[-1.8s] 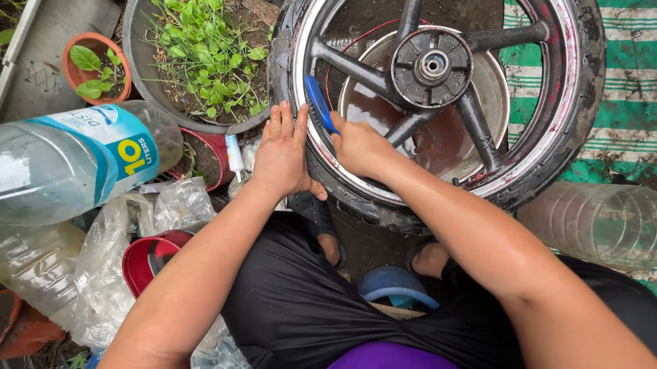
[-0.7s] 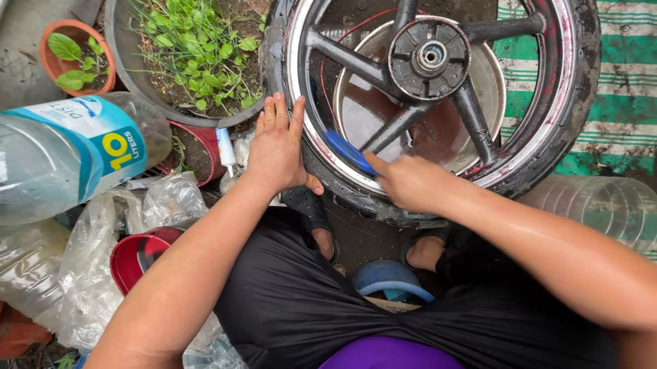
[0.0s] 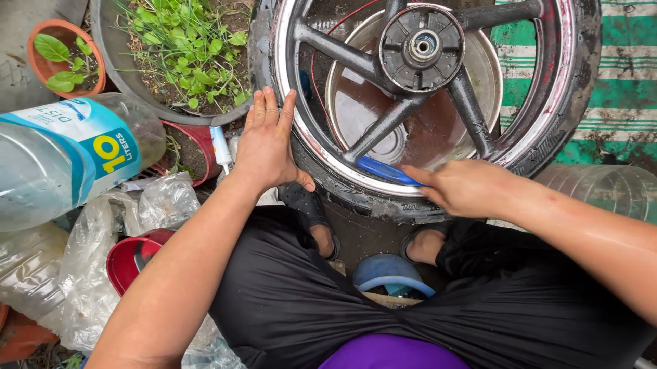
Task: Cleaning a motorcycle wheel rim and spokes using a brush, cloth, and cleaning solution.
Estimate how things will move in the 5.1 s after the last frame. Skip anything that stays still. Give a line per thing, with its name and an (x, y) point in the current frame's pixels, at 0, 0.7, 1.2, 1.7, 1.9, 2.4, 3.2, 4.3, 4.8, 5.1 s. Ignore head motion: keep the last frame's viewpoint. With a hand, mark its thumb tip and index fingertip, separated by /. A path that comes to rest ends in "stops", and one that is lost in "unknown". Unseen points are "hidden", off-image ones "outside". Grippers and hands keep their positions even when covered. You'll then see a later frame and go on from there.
blue scrub brush: (398, 176) (407, 176) (384, 180) (339, 153) (346, 145) (351, 148) (327, 123) (358, 159) (361, 157) (317, 85)
motorcycle wheel with tire: (423, 47) (429, 49) (409, 53) (417, 48) (433, 49) (436, 48) stops
left hand: (313, 195)/(290, 90) (362, 227)/(332, 151) (284, 192)/(255, 103) (310, 200)/(273, 102) (316, 196)/(285, 98) (316, 193)/(285, 102) (314, 194)/(287, 105) (313, 186)/(289, 107) (316, 196)/(289, 104) (315, 191)/(289, 102)
right hand: (421, 188)/(401, 169) (426, 179)/(408, 168) (401, 193)/(387, 177) (360, 171)/(350, 153) (364, 160)/(355, 144) (368, 166)/(357, 151) (339, 135)/(328, 124) (376, 174)/(361, 153) (377, 173)/(363, 150) (332, 117)/(325, 99)

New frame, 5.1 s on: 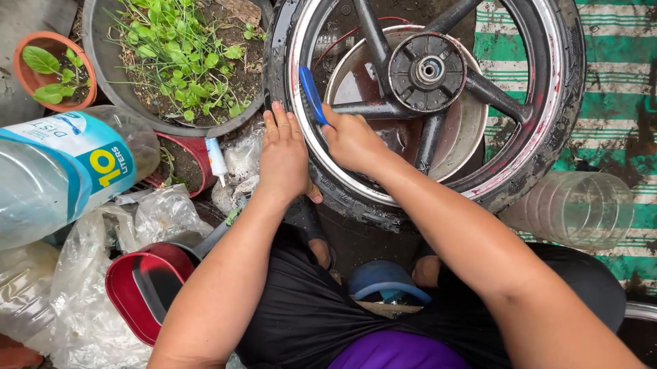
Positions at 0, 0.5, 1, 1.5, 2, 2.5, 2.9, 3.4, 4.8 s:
blue scrub brush: (316, 104) (321, 124) (322, 127) (331, 141) (338, 153) (334, 147) (321, 121) (409, 123) (419, 128)
left hand: (314, 204)/(287, 118) (316, 209)/(286, 118) (317, 210)/(287, 117) (318, 210)/(288, 117) (318, 208)/(289, 117) (317, 209)/(290, 117) (318, 207)/(288, 116) (336, 121)/(275, 70) (347, 136)/(283, 73)
right hand: (331, 133)/(323, 116) (338, 152)/(331, 133) (343, 153)/(332, 133) (352, 163)/(341, 146) (361, 175)/(346, 155) (351, 167)/(342, 145) (336, 149)/(331, 126) (427, 141)/(417, 117) (449, 152)/(441, 134)

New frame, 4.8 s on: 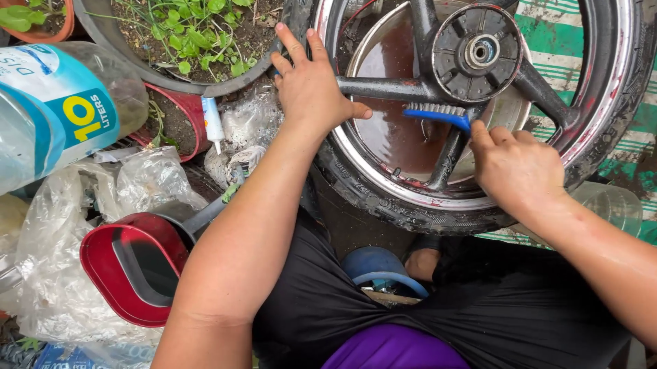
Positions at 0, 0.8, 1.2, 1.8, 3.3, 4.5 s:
blue scrub brush: (452, 118) (433, 114) (424, 114) (442, 100) (420, 93) (401, 71)
left hand: (370, 115)/(306, 30) (350, 75)/(319, 35) (343, 55)/(322, 33) (347, 39)/(321, 37) (343, 29)/(321, 35) (356, 34)/(321, 36)
right hand: (482, 149)/(474, 128) (451, 135)/(465, 124) (441, 132)/(462, 139) (452, 112)/(475, 139) (426, 88)/(475, 123) (419, 74)/(446, 78)

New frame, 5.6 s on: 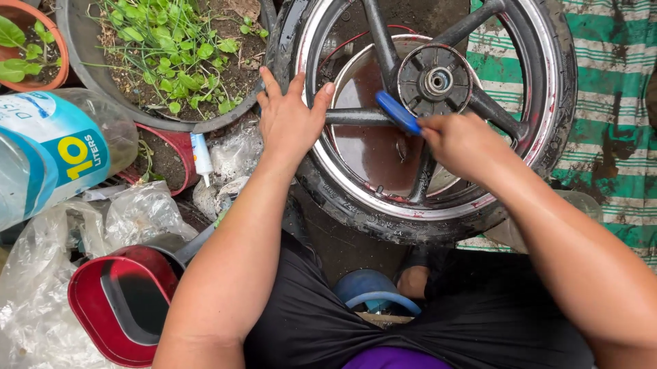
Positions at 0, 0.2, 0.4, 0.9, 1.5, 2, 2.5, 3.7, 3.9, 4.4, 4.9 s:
blue scrub brush: (406, 120) (394, 120) (377, 105) (362, 119) (415, 129) (420, 133) (410, 126) (325, 108) (336, 152) (330, 135) (337, 150)
left hand: (330, 83)/(300, 72) (334, 80)/(299, 74) (327, 79)/(301, 72) (325, 76)/(301, 73) (329, 79)/(302, 75) (328, 79)/(303, 75) (325, 77)/(303, 75) (314, 74)/(303, 74) stops
right hand: (423, 132)/(415, 129) (413, 131)/(404, 127) (397, 117)/(390, 116) (388, 139)/(380, 121) (434, 150)/(426, 135) (437, 149)/(430, 134) (425, 143)/(418, 129) (333, 140)/(338, 119) (348, 170)/(342, 157) (345, 152)/(338, 138) (356, 166)/(344, 151)

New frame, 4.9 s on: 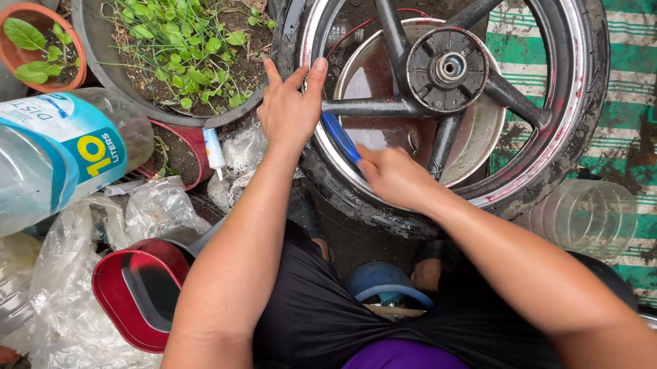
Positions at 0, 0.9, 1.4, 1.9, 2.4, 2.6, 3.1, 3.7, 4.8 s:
blue scrub brush: (346, 144) (416, 193) (406, 122) (427, 123) (420, 114) (475, 134) (492, 127) (486, 126) (438, 128)
left hand: (322, 63)/(307, 67) (324, 68)/(307, 66) (325, 71)/(306, 68) (328, 73)/(305, 67) (325, 72)/(303, 66) (330, 74)/(304, 69) stops
right hand: (364, 160)/(353, 145) (437, 207)/(417, 187) (445, 146)/(423, 117) (444, 137)/(462, 138) (435, 130)/(448, 133) (477, 154)/(497, 152) (496, 141)/(516, 139) (496, 132)/(514, 135) (468, 153)/(464, 148)

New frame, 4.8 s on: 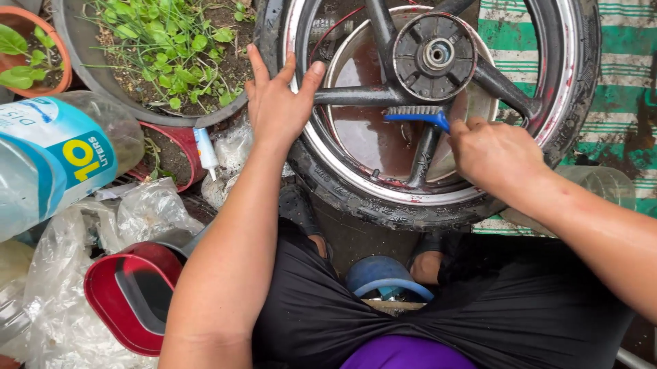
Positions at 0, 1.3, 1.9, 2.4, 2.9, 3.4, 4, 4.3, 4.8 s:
blue scrub brush: (431, 117) (402, 121) (432, 121) (454, 124) (422, 109) (408, 103) (351, 87) (386, 92) (425, 115)
left hand: (320, 64)/(293, 57) (337, 85)/(300, 71) (345, 91)/(299, 69) (334, 83)/(302, 74) (330, 81)/(301, 73) (335, 76)/(301, 71) (347, 98)/(299, 66) (328, 101)/(302, 71) (344, 91)/(283, 61)
right hand: (462, 141)/(458, 136) (437, 144)/(430, 136) (456, 146)/(453, 144) (475, 142)/(488, 139) (436, 115)/(452, 139) (442, 120)/(440, 117) (370, 66)/(371, 57) (414, 97)/(415, 91) (477, 135)/(444, 111)

